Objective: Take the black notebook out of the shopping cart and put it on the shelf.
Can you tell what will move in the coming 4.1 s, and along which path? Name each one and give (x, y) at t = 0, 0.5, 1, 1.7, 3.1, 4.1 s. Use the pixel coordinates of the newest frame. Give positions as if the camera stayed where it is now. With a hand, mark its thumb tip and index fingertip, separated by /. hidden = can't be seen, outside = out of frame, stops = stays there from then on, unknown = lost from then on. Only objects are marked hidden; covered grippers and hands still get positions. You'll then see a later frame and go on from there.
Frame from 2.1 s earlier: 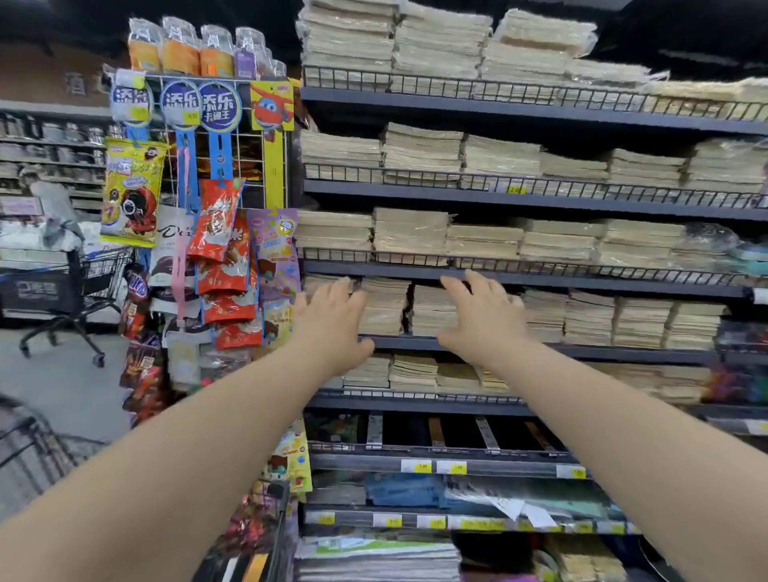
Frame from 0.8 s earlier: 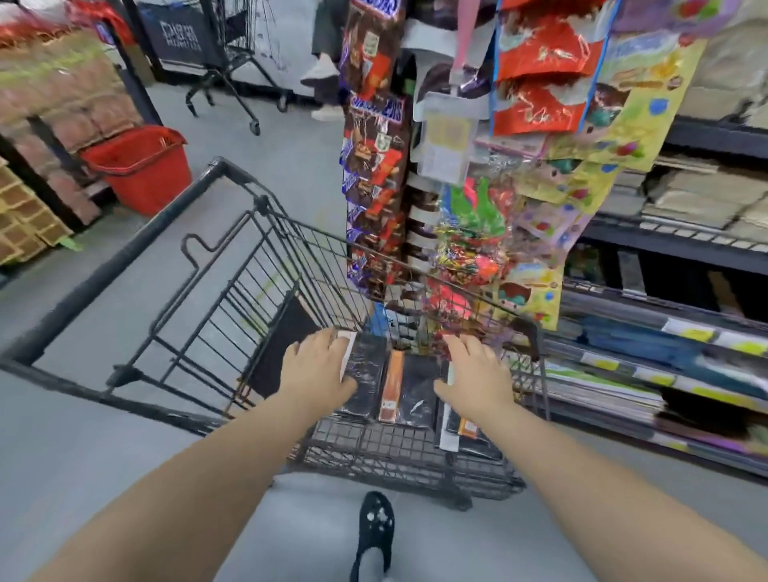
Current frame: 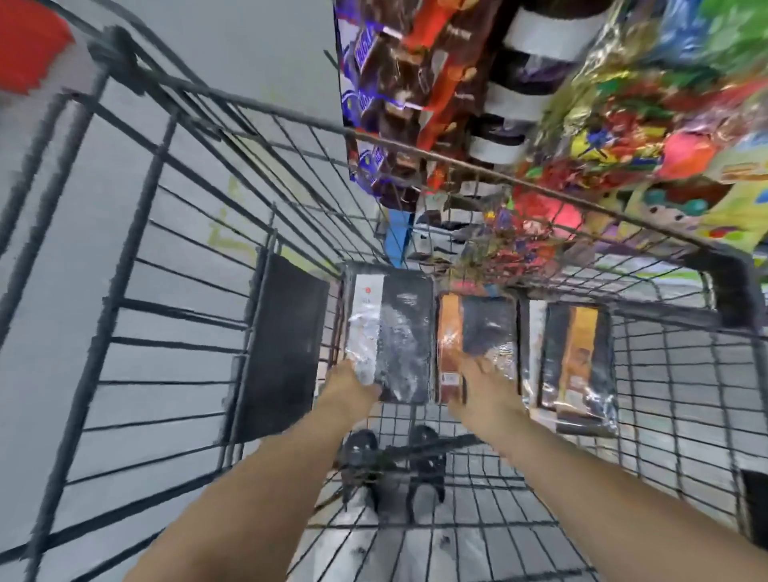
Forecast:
black notebook with white band: (388, 336) (393, 336) (366, 285) (327, 311) outside outside
black notebook with white band: hidden hidden (396, 347) (401, 350) outside outside
left hand: (380, 390)/(357, 371) (374, 357)/(351, 364) (343, 306)/(324, 309) (289, 297)/(264, 326) outside outside
right hand: (442, 397)/(452, 345) (431, 404)/(434, 366) (406, 386)/(430, 369) (417, 362)/(436, 361) outside outside

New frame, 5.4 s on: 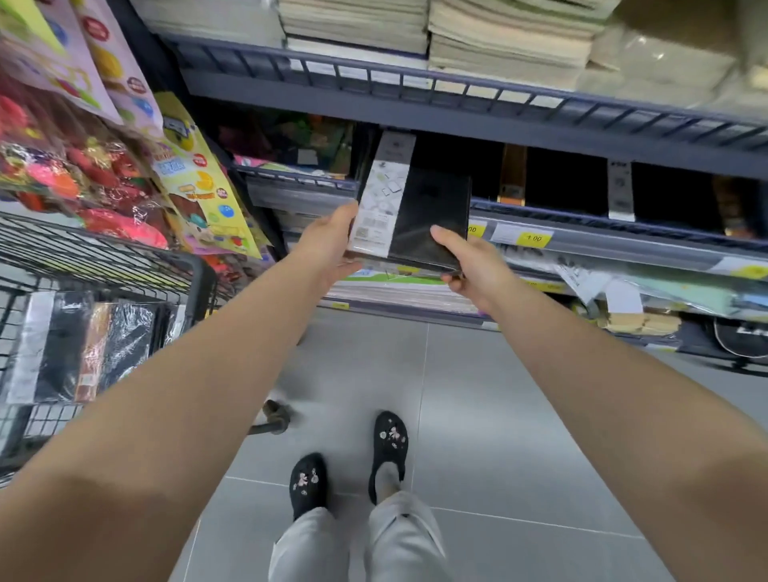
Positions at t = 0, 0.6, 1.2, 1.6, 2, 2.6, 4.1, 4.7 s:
black notebook with white band: (414, 202) (419, 177) (414, 158) stops
black notebook with white band: (48, 348) (48, 348) (48, 348) (48, 348) (48, 348) (48, 348) (61, 342) outside
left hand: (357, 203)/(361, 219) (343, 222)/(338, 168) (340, 238)/(324, 196) (192, 349)/(173, 301) outside outside (38, 382)/(21, 382) outside
right hand: (429, 229)/(432, 245) (422, 213)/(424, 221) (374, 210)/(384, 218) (248, 317)/(257, 273) (80, 475)/(59, 393) outside (22, 394)/(60, 354) (11, 390)/(58, 369)

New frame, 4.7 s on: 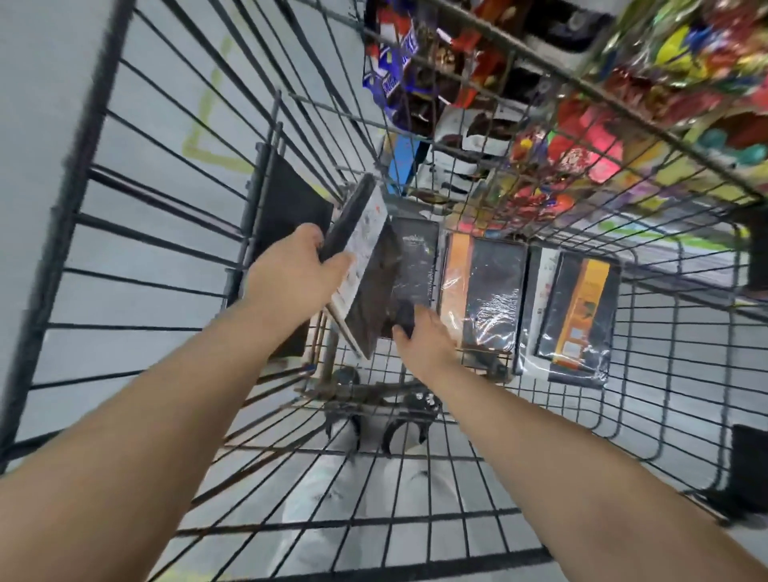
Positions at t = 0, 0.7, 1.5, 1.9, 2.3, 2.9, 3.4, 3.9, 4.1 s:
black notebook with white band: (364, 264) (350, 242) (733, 238) outside outside outside outside outside outside
black notebook with white band: (412, 264) (401, 261) outside outside outside outside outside outside outside
left hand: (347, 245)/(320, 249) (342, 234)/(309, 225) (624, 192)/(524, 227) outside outside outside outside outside outside
right hand: (395, 325)/(416, 305) (375, 307)/(403, 311) outside outside outside outside outside outside outside

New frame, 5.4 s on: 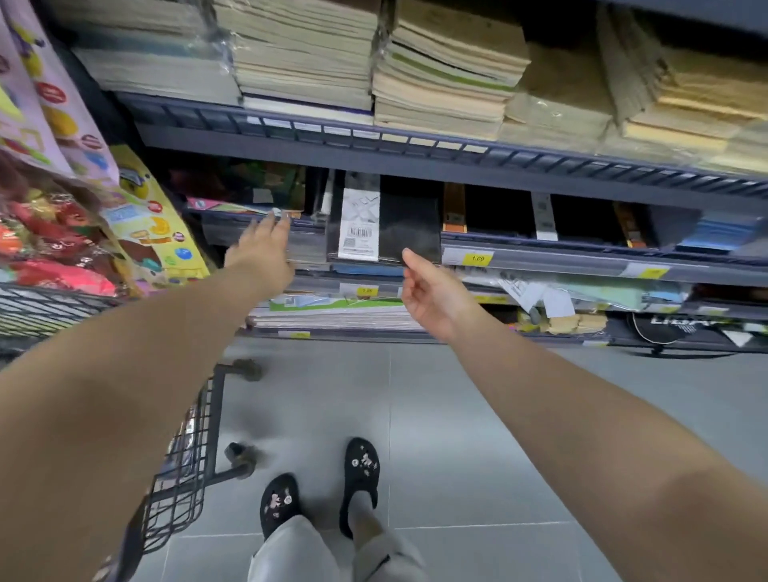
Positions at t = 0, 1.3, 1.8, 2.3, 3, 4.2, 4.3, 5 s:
black notebook with white band: (386, 218) (378, 192) stops
black notebook with orange band: (54, 411) (54, 411) (54, 411) (54, 411) (54, 411) (51, 409) (52, 407) outside
left hand: (288, 261)/(282, 211) (265, 312)/(270, 259) (52, 447)/(28, 348) outside outside (38, 443)/(22, 434) (43, 441)/(27, 437) outside
right hand: (400, 254)/(405, 263) (315, 306)/(343, 259) (210, 431)/(178, 328) outside outside (56, 440)/(88, 400) (65, 442)/(94, 402) (28, 466)/(70, 419)

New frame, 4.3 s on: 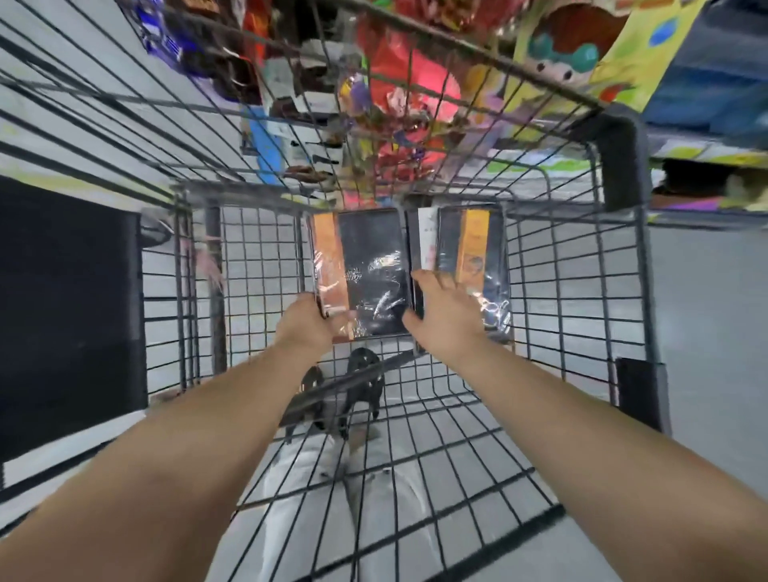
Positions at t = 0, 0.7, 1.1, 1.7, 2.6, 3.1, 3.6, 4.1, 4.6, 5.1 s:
black notebook with orange band: (360, 272) (246, 265) (238, 280) (245, 305) outside outside outside outside outside outside
black notebook with orange band: hidden (354, 270) (350, 273) (468, 354) outside outside outside outside outside outside
left hand: (356, 309)/(316, 305) (248, 298)/(222, 312) (239, 311)/(211, 333) (211, 301)/(138, 353) outside outside outside outside outside outside
right hand: (408, 308)/(414, 266) (350, 333)/(369, 287) (327, 323)/(388, 311) (473, 321)/(475, 337) outside outside outside outside outside outside

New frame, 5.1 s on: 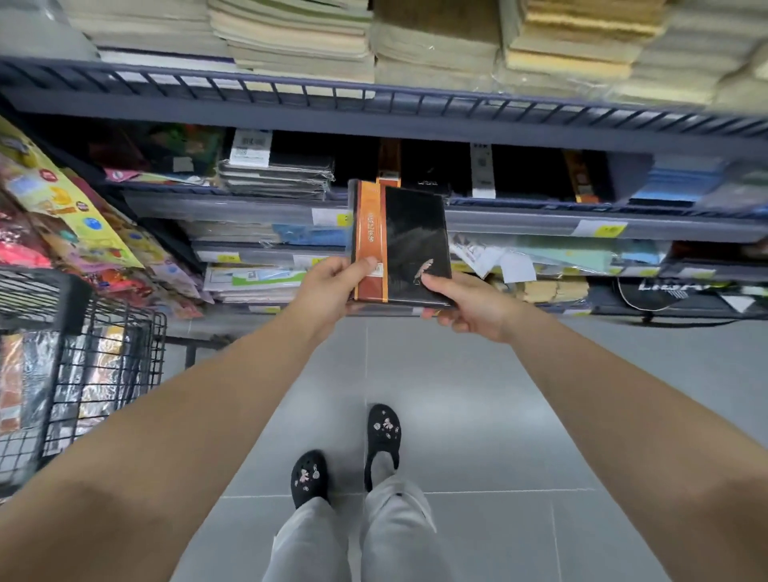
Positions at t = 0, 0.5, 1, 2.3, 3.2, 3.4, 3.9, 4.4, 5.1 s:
black notebook with orange band: (401, 245) (428, 180) (420, 170) (374, 219) hidden hidden hidden hidden hidden
left hand: (375, 259)/(365, 274) (357, 247)/(352, 207) (347, 253)/(357, 202) (41, 417)/outside outside outside outside outside (25, 401)/(13, 414)
right hand: (419, 278)/(418, 289) (442, 210)/(453, 221) (431, 199)/(426, 208) (219, 373)/(202, 291) outside outside outside outside (17, 403)/(50, 375)

